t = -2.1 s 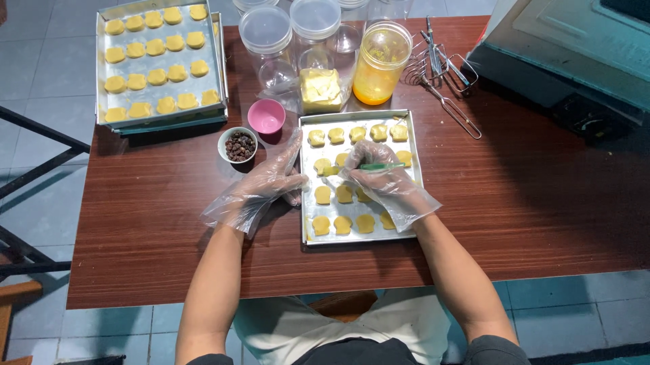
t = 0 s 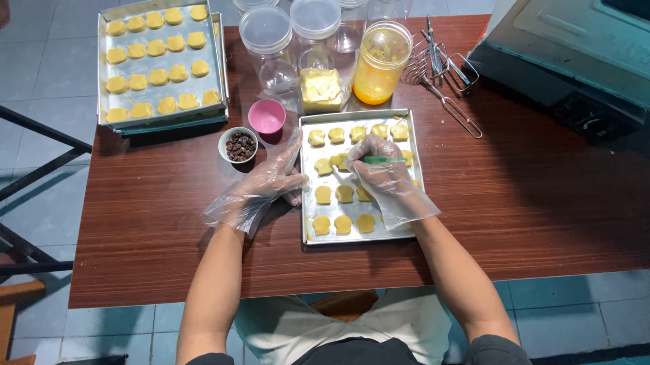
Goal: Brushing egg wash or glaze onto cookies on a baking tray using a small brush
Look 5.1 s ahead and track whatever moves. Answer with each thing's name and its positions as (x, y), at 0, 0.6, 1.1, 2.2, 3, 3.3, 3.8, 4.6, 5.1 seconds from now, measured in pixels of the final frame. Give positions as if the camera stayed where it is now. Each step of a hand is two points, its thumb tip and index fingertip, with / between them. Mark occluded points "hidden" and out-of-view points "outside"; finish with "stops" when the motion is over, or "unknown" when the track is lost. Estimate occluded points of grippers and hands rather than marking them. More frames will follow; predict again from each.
small green-handled pastry brush: (368, 159) (360, 160) (354, 166) (356, 176) (358, 160) (359, 178) (359, 174) (355, 171) (367, 172)
right hand: (348, 165)/(349, 157) (346, 163)/(344, 159) (342, 171)/(337, 165) (341, 181)/(341, 183) (347, 162)/(347, 163) (343, 186)/(348, 188) (342, 182)/(342, 183) (343, 173)/(339, 173) (353, 177)/(349, 178)

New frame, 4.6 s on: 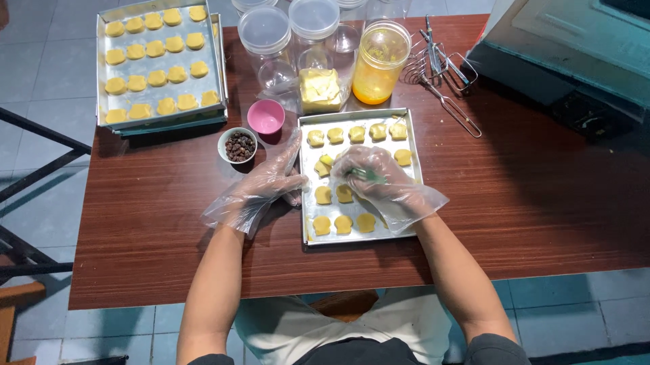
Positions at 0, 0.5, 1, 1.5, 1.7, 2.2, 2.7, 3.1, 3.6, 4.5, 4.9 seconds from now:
small green-handled pastry brush: (354, 171) (367, 172) (359, 173) (357, 165) (354, 169) (350, 170) (355, 155) (356, 160) (352, 168) (361, 153) (354, 167)
right hand: (342, 173)/(339, 173) (353, 177)/(349, 178) (343, 177)/(341, 178) (345, 167)/(341, 170) (343, 170)/(339, 173) (341, 171)/(335, 172) (339, 162)/(340, 154) (339, 163)/(340, 160) (337, 168)/(333, 171) (342, 153)/(344, 153) (340, 171)/(339, 172)

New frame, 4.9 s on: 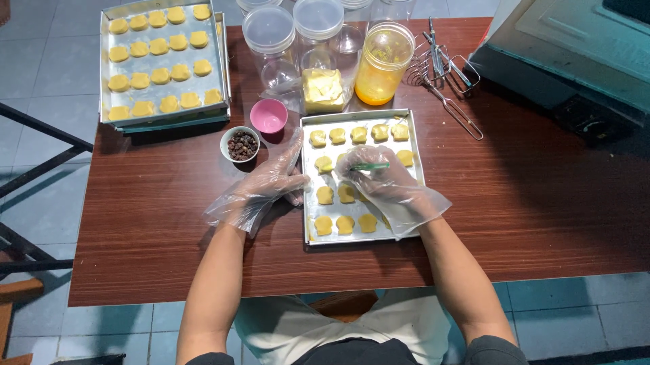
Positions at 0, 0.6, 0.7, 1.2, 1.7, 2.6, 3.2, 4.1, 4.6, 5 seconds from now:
small green-handled pastry brush: (356, 167) (354, 168) (357, 166) (371, 147) (357, 166) (352, 170) (354, 166) (368, 149) (364, 154) (354, 160)
right hand: (343, 172)/(342, 172) (339, 173)/(338, 172) (339, 169)/(338, 168) (352, 151)/(351, 150) (341, 165)/(341, 168) (337, 171)/(338, 173) (336, 166)/(339, 165) (349, 149)/(352, 145) (347, 158)/(351, 151) (341, 163)/(344, 156)

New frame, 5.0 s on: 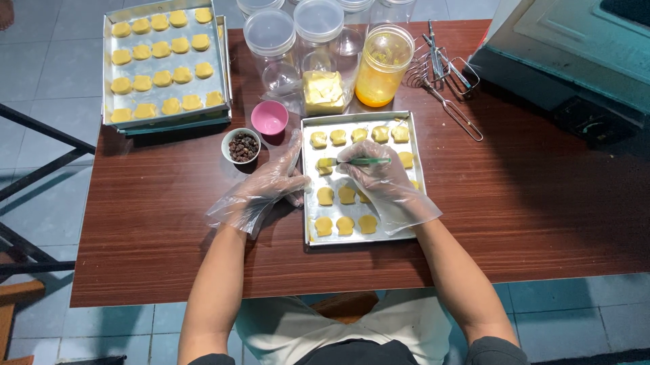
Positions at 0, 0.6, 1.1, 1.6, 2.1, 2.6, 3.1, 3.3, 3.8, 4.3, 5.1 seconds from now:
small green-handled pastry brush: (354, 161) (354, 162) (358, 160) (367, 159) (369, 159) (368, 162) (369, 166) (360, 167) (359, 164) (367, 159) (369, 163)
right hand: (342, 164)/(344, 157) (343, 165)/(342, 159) (350, 164)/(345, 158) (353, 163)/(350, 159) (357, 163)/(353, 158) (359, 163)/(354, 156) (356, 168)/(354, 163) (352, 169)/(347, 165) (350, 167)/(345, 162) (354, 163)/(350, 155) (357, 166)/(353, 160)

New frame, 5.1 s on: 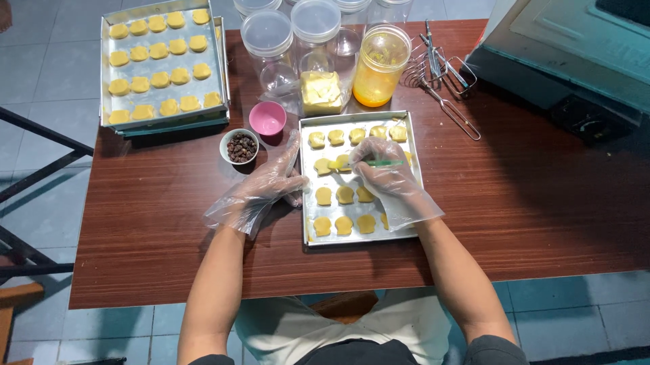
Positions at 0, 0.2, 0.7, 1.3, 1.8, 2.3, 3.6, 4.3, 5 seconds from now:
right hand: (355, 166)/(352, 160) (353, 164)/(348, 158) (361, 161)/(355, 153) (351, 174)/(346, 169) (351, 167)/(344, 163) (352, 171)/(346, 168) (353, 175)/(354, 176) (349, 176)/(351, 176) (354, 170)/(350, 167)

